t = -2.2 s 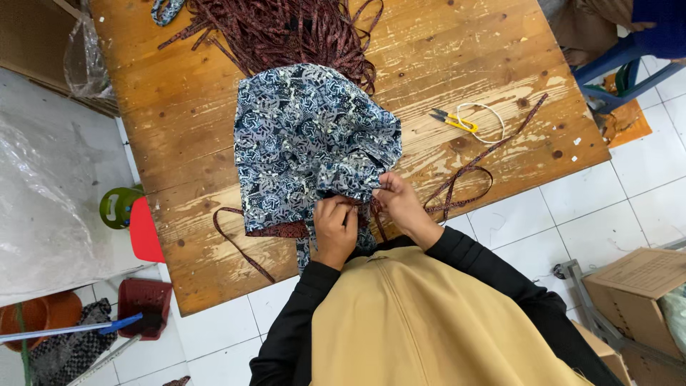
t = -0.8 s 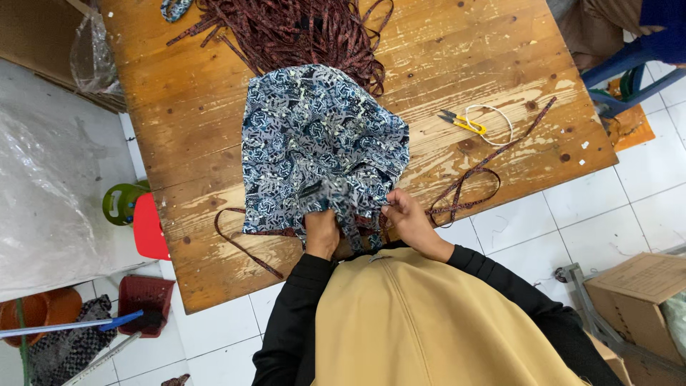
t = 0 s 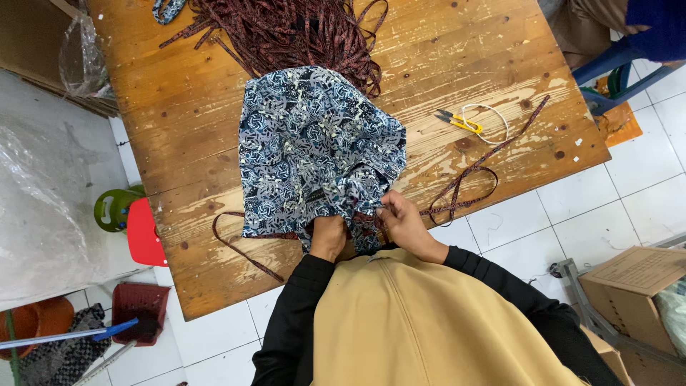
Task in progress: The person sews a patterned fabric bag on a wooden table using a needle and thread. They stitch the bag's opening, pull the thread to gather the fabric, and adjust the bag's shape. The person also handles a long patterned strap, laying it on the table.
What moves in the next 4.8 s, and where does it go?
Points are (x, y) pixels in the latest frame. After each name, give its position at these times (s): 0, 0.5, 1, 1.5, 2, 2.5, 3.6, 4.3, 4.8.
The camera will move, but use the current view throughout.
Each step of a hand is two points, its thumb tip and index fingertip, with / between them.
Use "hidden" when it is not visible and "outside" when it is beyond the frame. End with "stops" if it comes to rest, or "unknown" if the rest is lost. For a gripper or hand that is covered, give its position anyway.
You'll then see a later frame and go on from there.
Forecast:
blue patterned fabric bag: (317, 152) (317, 152) (316, 154) (318, 153) (318, 154) (320, 153) (325, 158) (330, 157) (332, 159)
left hand: (346, 209)/(344, 210) (337, 201)/(337, 192) (326, 195)/(335, 185) (323, 197)/(325, 187) (346, 222)/(346, 221) (356, 207)/(353, 206) (334, 198)/(323, 224) (316, 212)/(321, 225) (311, 201)/(317, 203)
right hand: (378, 210)/(381, 207) (379, 207)/(384, 206) (384, 210)/(391, 207) (394, 203)/(398, 201) (388, 204)/(392, 204) (379, 207)/(381, 207) (389, 203)/(395, 198) (378, 197)/(380, 195) (385, 196)/(382, 192)

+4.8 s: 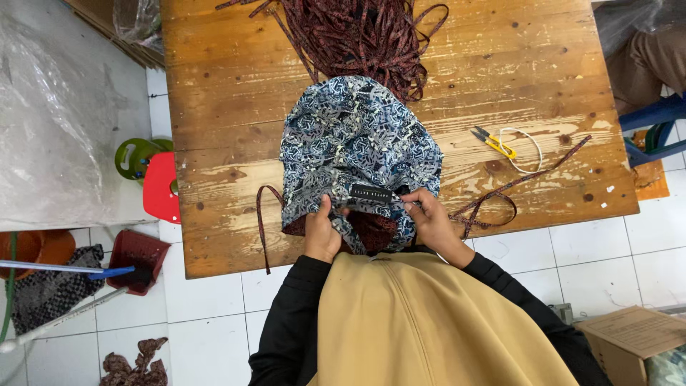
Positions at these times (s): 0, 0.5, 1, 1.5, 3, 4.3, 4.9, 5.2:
blue patterned fabric bag: (360, 159) (360, 160) (363, 158) (362, 158) (380, 161) (381, 172) stops
left hand: (330, 195)/(336, 198) (350, 200)/(346, 194) (364, 204)/(365, 199) (365, 203)/(362, 198) (369, 193)/(356, 214) (374, 210)/(372, 225) (342, 202)/(351, 194) (357, 203)/(354, 191)
right hand: (404, 206)/(402, 202) (398, 212)/(395, 205) (389, 207)/(394, 209) (396, 211)/(394, 203) (421, 201)/(419, 197) (408, 214)/(408, 210) (400, 210)/(409, 211) (397, 216)/(403, 212)

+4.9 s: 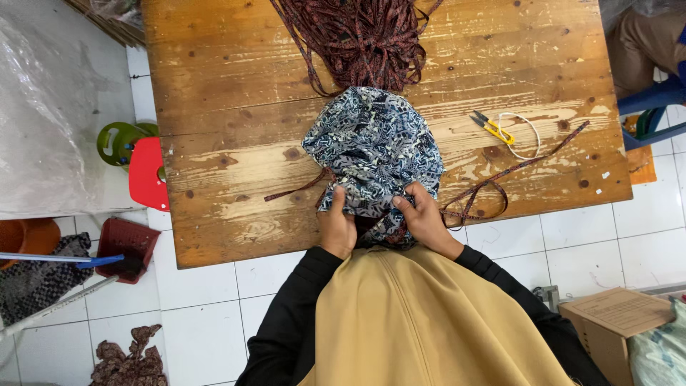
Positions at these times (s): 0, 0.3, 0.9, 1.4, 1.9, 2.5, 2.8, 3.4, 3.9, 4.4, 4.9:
blue patterned fabric bag: (375, 160) (374, 160) (375, 159) (374, 159) (374, 160) (374, 159) (374, 157) (373, 158) (371, 157) (366, 155) (359, 155)
long metal threading needle: hidden hidden hidden hidden hidden hidden hidden hidden (331, 172) (324, 179) (307, 178)
left hand: (336, 190)/(345, 181) (352, 191)/(348, 178) (358, 190)/(355, 179) (337, 184)/(351, 174) (336, 183)/(349, 171) (349, 187)/(357, 178) (348, 187)/(354, 179) (342, 184)/(344, 178) (345, 181)/(345, 184) (338, 181)/(340, 202) (323, 176)/(322, 180)
right hand: (395, 198)/(405, 198) (392, 203)/(398, 199) (395, 207)/(396, 201) (395, 208)/(395, 202) (396, 207)/(398, 202) (401, 206)/(400, 200) (405, 202)/(408, 198) (404, 201)/(406, 190) (395, 203)/(397, 188) (381, 197)/(383, 189) (389, 193)/(383, 186)

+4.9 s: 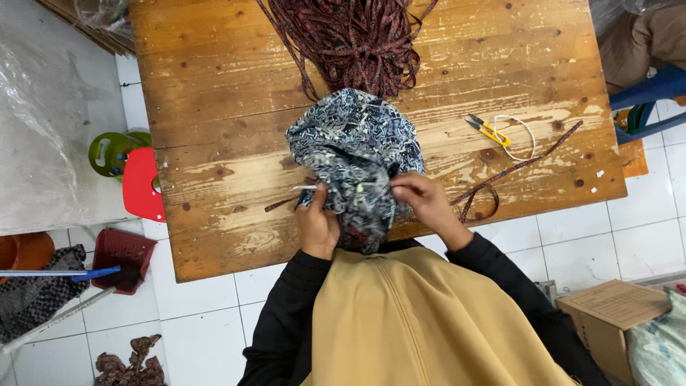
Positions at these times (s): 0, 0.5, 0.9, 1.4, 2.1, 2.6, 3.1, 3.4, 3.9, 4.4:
blue patterned fabric bag: (357, 163) (356, 178) (389, 148) (415, 130) (393, 141) (394, 147) (396, 146) (391, 151) stops
long metal threading needle: (305, 188) hidden hidden hidden (368, 126) (352, 131) (347, 126) (345, 121) (353, 132) (351, 134)
left hand: (321, 185)/(321, 189) (342, 158)/(350, 161) (354, 136)/(353, 164) (389, 134)/(386, 144) (408, 160)/(399, 149) (373, 134)/(373, 133) (365, 129)/(367, 127) (363, 130)/(369, 133) (399, 153)/(396, 146) (353, 147)/(348, 138)
right hand: (388, 199)/(382, 193) (388, 166)/(386, 157) (448, 142)/(452, 132) (426, 147)/(430, 129) (413, 139)/(415, 132) (413, 152)/(412, 139) (416, 152)/(416, 138) (405, 151)/(405, 146) (409, 140)/(410, 143) (405, 143)/(406, 148)

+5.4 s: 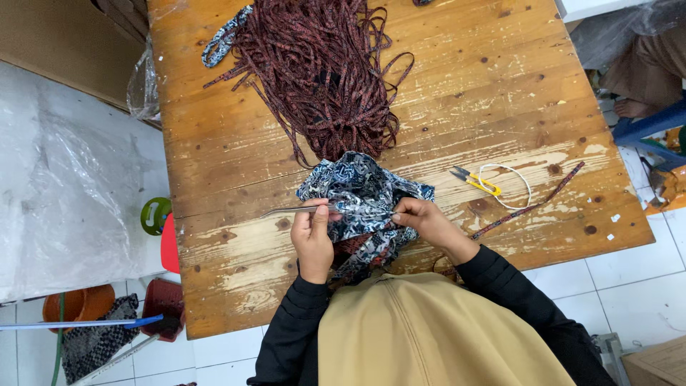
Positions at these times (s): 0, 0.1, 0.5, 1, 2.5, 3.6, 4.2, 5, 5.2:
long metal threading needle: (297, 210) (297, 210) (310, 210) (327, 209) (346, 193) (353, 193) (356, 182) (324, 204) (330, 205)
left hand: (322, 207)/(325, 201) (321, 206)/(326, 201) (335, 211)/(337, 206) (348, 216)/(350, 212) (363, 221)/(352, 205) (364, 219)/(364, 216) (360, 219)/(360, 223) (343, 221)/(343, 222) (345, 222)/(346, 221)
right hand: (393, 219)/(396, 220) (393, 215)/(394, 212) (353, 212)/(350, 207) (360, 214)/(363, 213) (369, 214)/(365, 209) (365, 204)/(365, 208) (366, 213)/(365, 212) (361, 231)/(362, 228) (359, 225)/(357, 224)

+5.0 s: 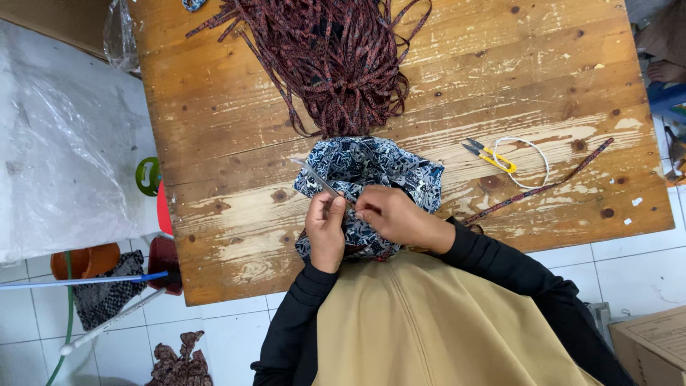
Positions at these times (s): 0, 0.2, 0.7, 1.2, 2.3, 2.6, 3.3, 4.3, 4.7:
long metal threading needle: (319, 180) (326, 182) (335, 179) (341, 168) (336, 186) (361, 180) (349, 180) (393, 93) (410, 136)
left hand: (340, 199)/(341, 199) (342, 199)/(344, 198) (357, 208)/(353, 190) (362, 207)/(361, 204) (354, 215)/(349, 218) (346, 213)/(342, 213) (349, 215)/(344, 219) (328, 215)/(327, 213) (335, 226)/(335, 214)
right hand: (360, 211)/(360, 208) (358, 205)/(355, 203) (356, 202)/(356, 194) (354, 187)/(355, 187) (351, 200)/(351, 198) (357, 200)/(362, 203) (354, 203)/(359, 203) (401, 122)/(406, 122) (372, 198)/(368, 188)

